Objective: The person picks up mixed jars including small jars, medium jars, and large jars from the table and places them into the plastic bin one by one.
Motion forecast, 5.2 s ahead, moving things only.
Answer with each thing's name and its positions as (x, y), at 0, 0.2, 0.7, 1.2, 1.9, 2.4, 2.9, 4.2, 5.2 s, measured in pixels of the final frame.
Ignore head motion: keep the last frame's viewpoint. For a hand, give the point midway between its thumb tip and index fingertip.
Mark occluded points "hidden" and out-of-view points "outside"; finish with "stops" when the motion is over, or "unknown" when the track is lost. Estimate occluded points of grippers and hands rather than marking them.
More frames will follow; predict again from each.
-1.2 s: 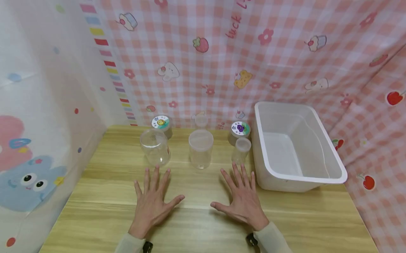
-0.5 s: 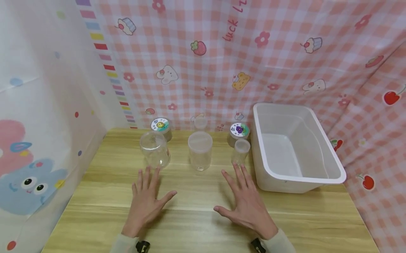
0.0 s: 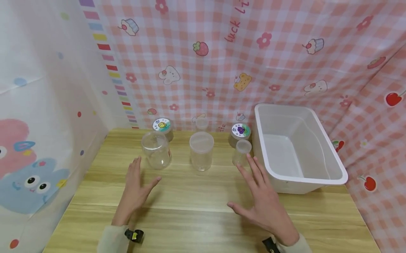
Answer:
large clear jar with red label: (157, 150) (157, 150) (157, 150) (157, 151) (157, 150) (159, 149) (160, 143) (177, 116) (215, 111)
left hand: (151, 164) (149, 160) (146, 150) (150, 146) (153, 147) (155, 143) (156, 135) (173, 111) (208, 107)
right hand: (231, 181) (244, 174) (276, 168) (288, 177) stops

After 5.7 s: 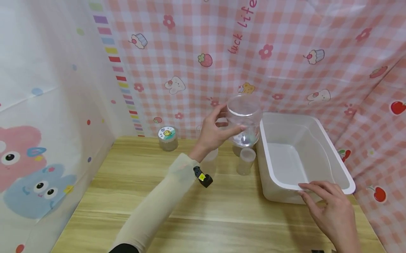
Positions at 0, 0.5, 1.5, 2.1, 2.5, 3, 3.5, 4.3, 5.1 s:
large clear jar with red label: (244, 121) (263, 121) (282, 132) (291, 168) stops
left hand: (235, 115) (253, 113) (269, 118) (259, 115) (248, 113) (233, 114) (216, 118) (190, 124) (174, 127)

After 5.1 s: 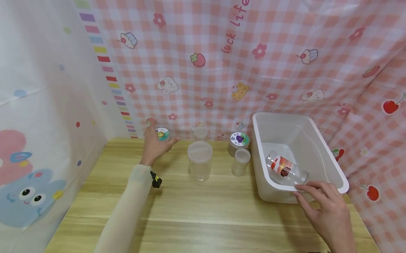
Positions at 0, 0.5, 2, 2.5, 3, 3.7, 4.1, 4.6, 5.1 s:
jar with yellow cartoon lid: (162, 138) (162, 140) (160, 140) (162, 139) (165, 136) (173, 129) (180, 125) (193, 122) (209, 121)
left hand: (167, 128) (162, 132) (159, 135) (162, 134) (165, 131) (174, 125) (182, 122) (196, 120) (210, 119)

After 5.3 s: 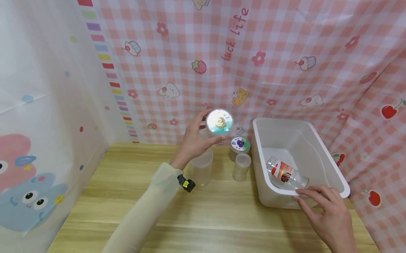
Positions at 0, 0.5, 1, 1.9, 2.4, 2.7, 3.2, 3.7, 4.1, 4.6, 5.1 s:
jar with yellow cartoon lid: (218, 126) (239, 128) (256, 129) (280, 129) (290, 161) stops
left hand: (217, 123) (238, 127) (254, 127) (275, 127) (263, 124) (256, 122) (244, 123) (230, 130) (219, 133) (205, 139) (199, 148)

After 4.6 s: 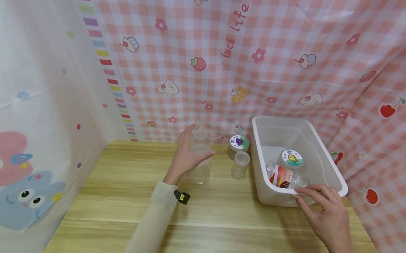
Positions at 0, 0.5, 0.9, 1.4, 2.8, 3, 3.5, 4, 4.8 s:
large clear jar with frosted lid: (200, 164) (200, 164) (199, 163) (200, 163) (211, 153) (215, 147) (230, 137) (245, 128) (274, 126)
left hand: (204, 137) (198, 146) (198, 153) (199, 155) (211, 143) (215, 139) (230, 131) (245, 125) (270, 125)

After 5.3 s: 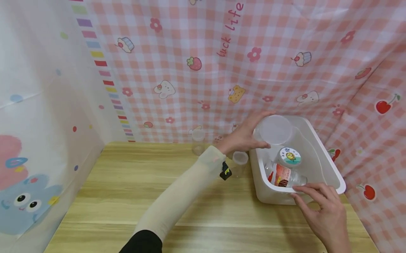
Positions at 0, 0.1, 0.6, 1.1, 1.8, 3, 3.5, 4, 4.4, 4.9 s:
large clear jar with frosted lid: (273, 134) (269, 161) stops
small clear jar with frosted lid: (199, 141) (199, 141) (199, 141) (199, 141) (199, 141) (197, 142) (199, 143) (206, 139) (212, 135) (226, 132)
left hand: (269, 129) (266, 128) (238, 119) (213, 113) (198, 122) (198, 135) (199, 134) (207, 132) (214, 129) (229, 126)

